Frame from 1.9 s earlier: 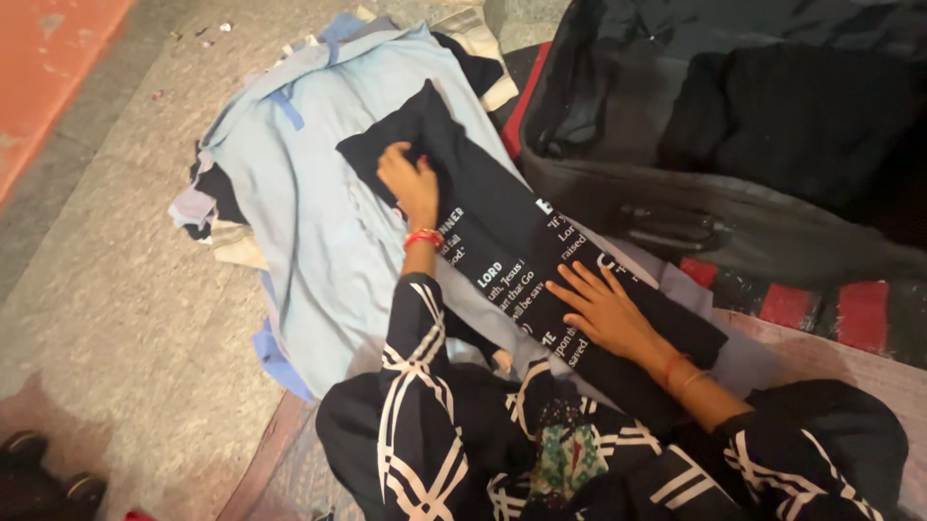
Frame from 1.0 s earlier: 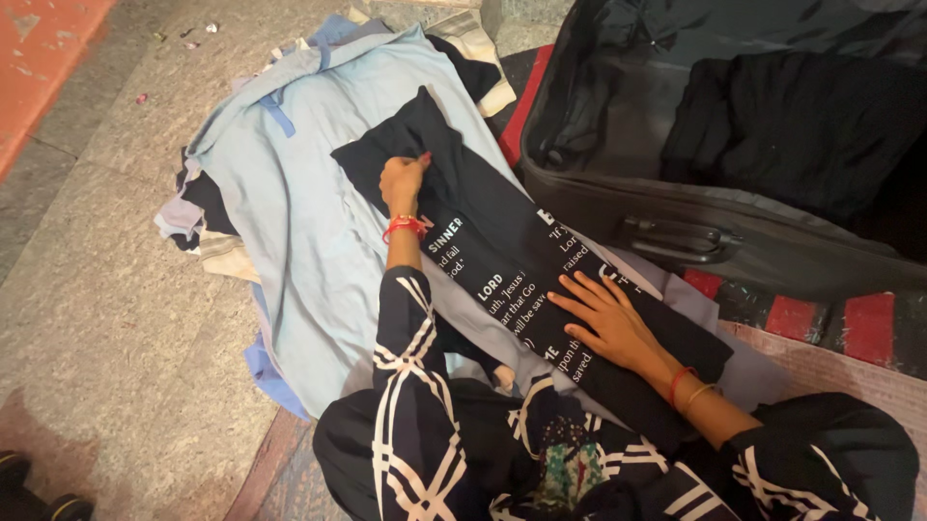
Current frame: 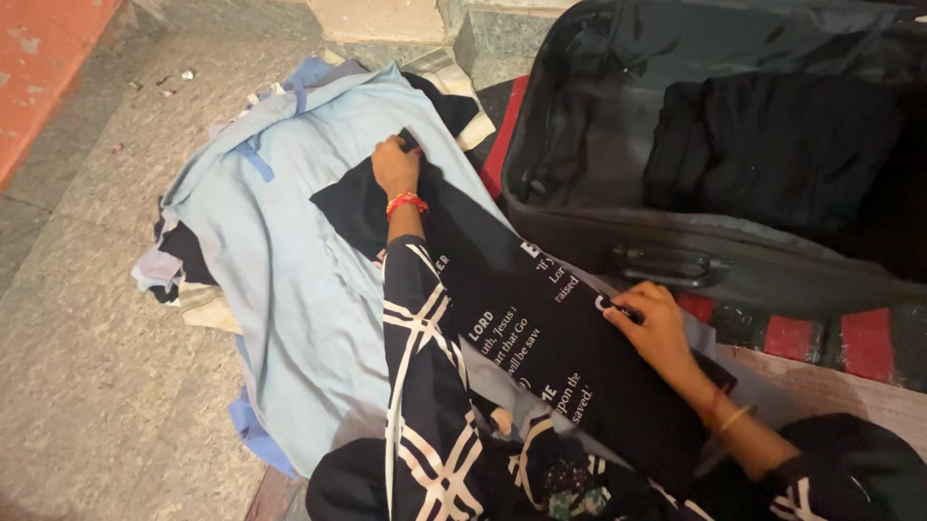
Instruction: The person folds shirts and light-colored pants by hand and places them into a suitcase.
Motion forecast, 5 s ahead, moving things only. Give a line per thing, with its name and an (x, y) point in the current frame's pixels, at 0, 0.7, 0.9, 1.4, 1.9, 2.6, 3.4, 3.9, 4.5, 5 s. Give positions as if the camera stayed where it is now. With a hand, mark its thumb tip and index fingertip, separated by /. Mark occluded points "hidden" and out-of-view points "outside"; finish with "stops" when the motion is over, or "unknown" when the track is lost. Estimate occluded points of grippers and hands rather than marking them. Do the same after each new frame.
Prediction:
left hand: (412, 146)/(381, 131) (381, 166)/(359, 154) (394, 184)/(370, 177) (470, 212)/(458, 177) (455, 196)/(454, 189) (374, 177)/(362, 176) (380, 165)/(353, 147) (457, 204)/(444, 172) (415, 207)/(414, 172) (403, 217)/(402, 190)
right hand: (610, 313)/(617, 301) (569, 352)/(553, 328) (568, 350)/(551, 330) stops

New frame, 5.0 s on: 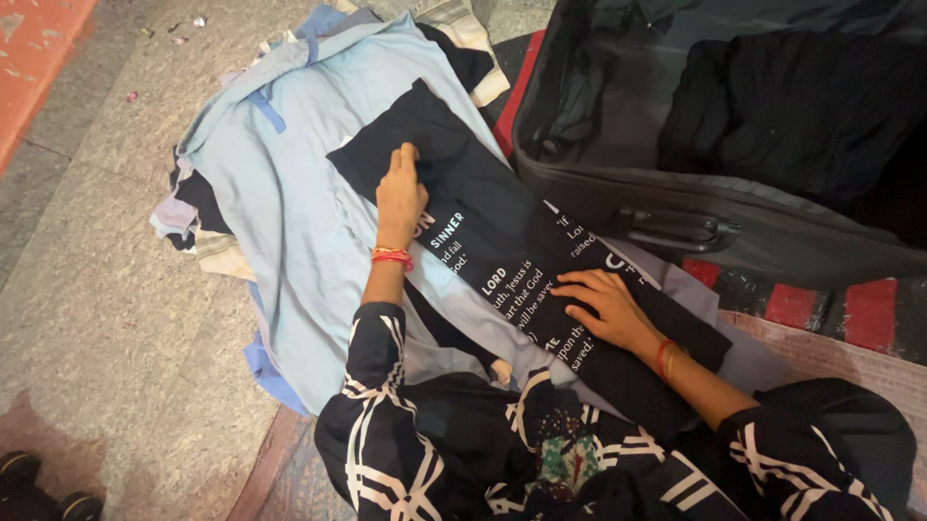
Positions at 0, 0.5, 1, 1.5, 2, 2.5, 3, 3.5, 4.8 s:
left hand: (415, 183)/(415, 155) (458, 161)/(430, 140) (453, 140)/(447, 129) (483, 146)/(431, 112) (508, 180)/(479, 147) (592, 317)/(607, 283) (623, 336)/(625, 329) (570, 276)/(567, 263) (581, 293)/(559, 229)
right hand: (569, 310)/(555, 294) (568, 311)/(555, 295) (568, 310)/(555, 294) (569, 309)/(555, 293) (568, 309)/(555, 293) (616, 338)/(601, 322) (663, 330)/(669, 319) (635, 362)/(645, 340) (660, 319)/(664, 306)

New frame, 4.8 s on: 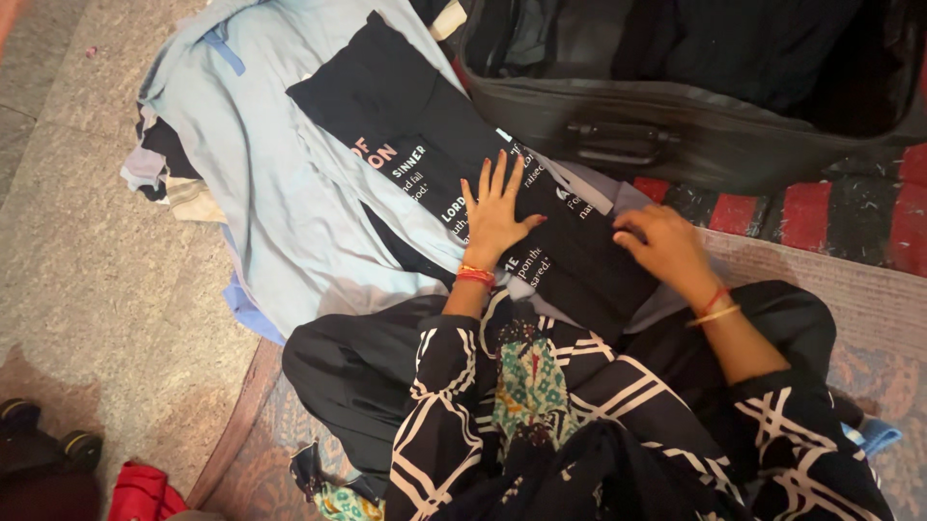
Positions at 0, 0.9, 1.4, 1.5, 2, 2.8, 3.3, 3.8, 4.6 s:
black printed T-shirt: (478, 177) (482, 175) (478, 178) (480, 176) (479, 179) (479, 175) (483, 175) (507, 208) (506, 209)
left hand: (543, 221)/(519, 156) (584, 252)/(581, 199) (598, 243)/(586, 188) (599, 243)/(588, 186) (598, 243)/(570, 182) (603, 254)/(598, 200) (605, 252)/(601, 198) (642, 295)/(649, 245) (585, 261)/(591, 213)
right hand: (616, 238)/(620, 227) (637, 236)/(649, 224) (630, 237)/(646, 226) (631, 236)/(647, 225) (628, 245)/(647, 246) (637, 259)/(636, 250) (632, 260)/(633, 242) (684, 288)/(694, 258) (670, 294)/(678, 266)

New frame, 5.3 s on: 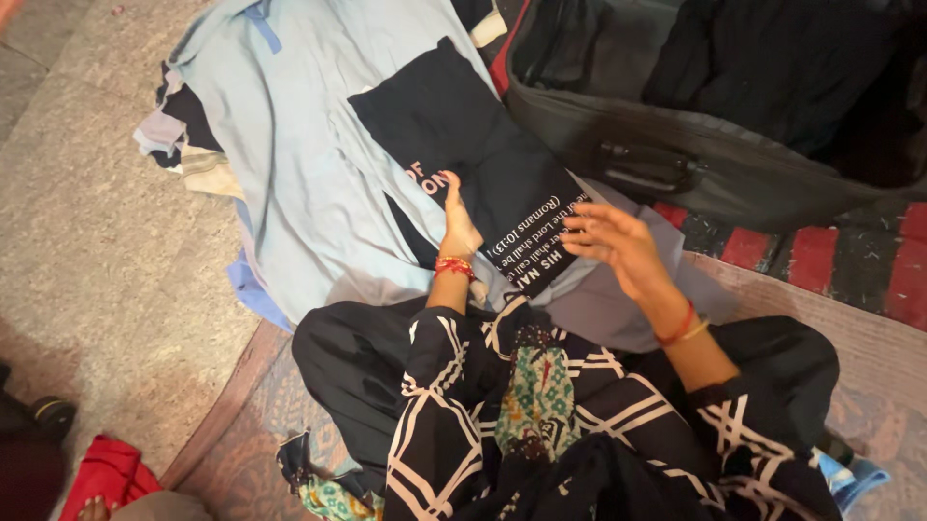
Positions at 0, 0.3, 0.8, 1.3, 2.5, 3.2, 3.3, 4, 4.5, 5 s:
black printed T-shirt: (485, 171) (485, 171) (487, 173) (495, 185) (516, 204) (503, 195) (499, 192) (487, 186) (490, 190) (492, 194)
left hand: (446, 171)/(480, 168) (438, 165)/(478, 152) (562, 217)/(562, 172) (562, 215)/(558, 163) (581, 253)/(618, 192) (449, 190)/(476, 141) (447, 189)/(474, 138) (530, 214)/(521, 155) (526, 197)/(505, 142) (564, 246)/(535, 178)
right hand: (593, 225)/(578, 207) (612, 236)/(608, 226) (584, 247)/(588, 245) (569, 248)/(580, 221) (602, 245)/(594, 208) (614, 247)/(602, 237) (613, 245)/(602, 237) (525, 193)/(527, 157) (540, 213)/(575, 176) (577, 232)/(579, 204)

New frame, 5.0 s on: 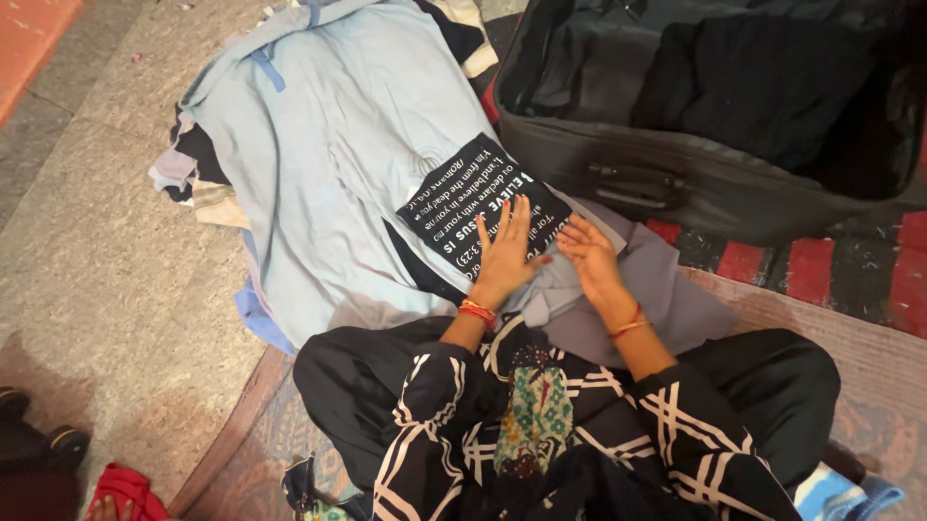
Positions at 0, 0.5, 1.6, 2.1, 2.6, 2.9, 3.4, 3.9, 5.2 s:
black printed T-shirt: (485, 211) (484, 209) (599, 207) (568, 240) (555, 222) (611, 230) (736, 172) (766, 79) (758, 74)
left hand: (555, 259)/(524, 195) (540, 252)/(525, 197) (519, 205)/(515, 173) (538, 232)/(571, 216) (542, 225)/(580, 214) (548, 221)/(589, 213) (672, 173)/(669, 129) (726, 96)/(694, 48) (714, 154)/(725, 98)
right hand: (569, 246)/(570, 219) (566, 243)/(565, 212) (669, 199)/(607, 189) (543, 229)/(540, 189) (650, 226)/(634, 204) (657, 245)/(664, 209) (794, 193)/(870, 108) (795, 127)/(815, 71) (721, 113)/(762, 61)

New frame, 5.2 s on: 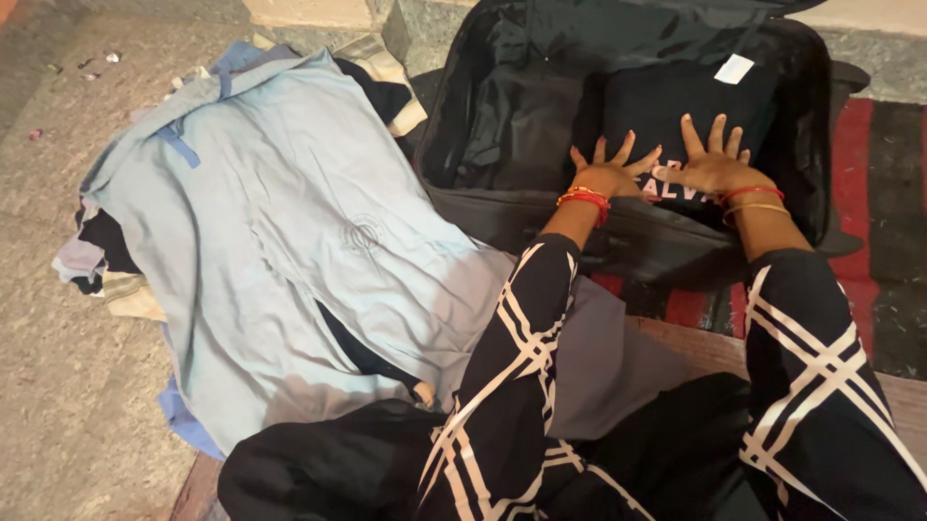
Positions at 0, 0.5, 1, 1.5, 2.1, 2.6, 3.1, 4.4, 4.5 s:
black printed T-shirt: (684, 136) (686, 142) (695, 141) (688, 140) (689, 145) (692, 139) (697, 141) (719, 152) (714, 153)
left hand: (651, 215)/(656, 159) (656, 202)/(663, 157) (662, 201)/(677, 134) unknown
right hand: (655, 172)/(688, 119) (665, 180)/(689, 126) (693, 143)/(706, 94) (693, 132)/(714, 85) (679, 147)/(720, 98) (673, 173)/(717, 108) (698, 211)/(705, 123) (677, 204)/(684, 210) (677, 206)/(684, 209)

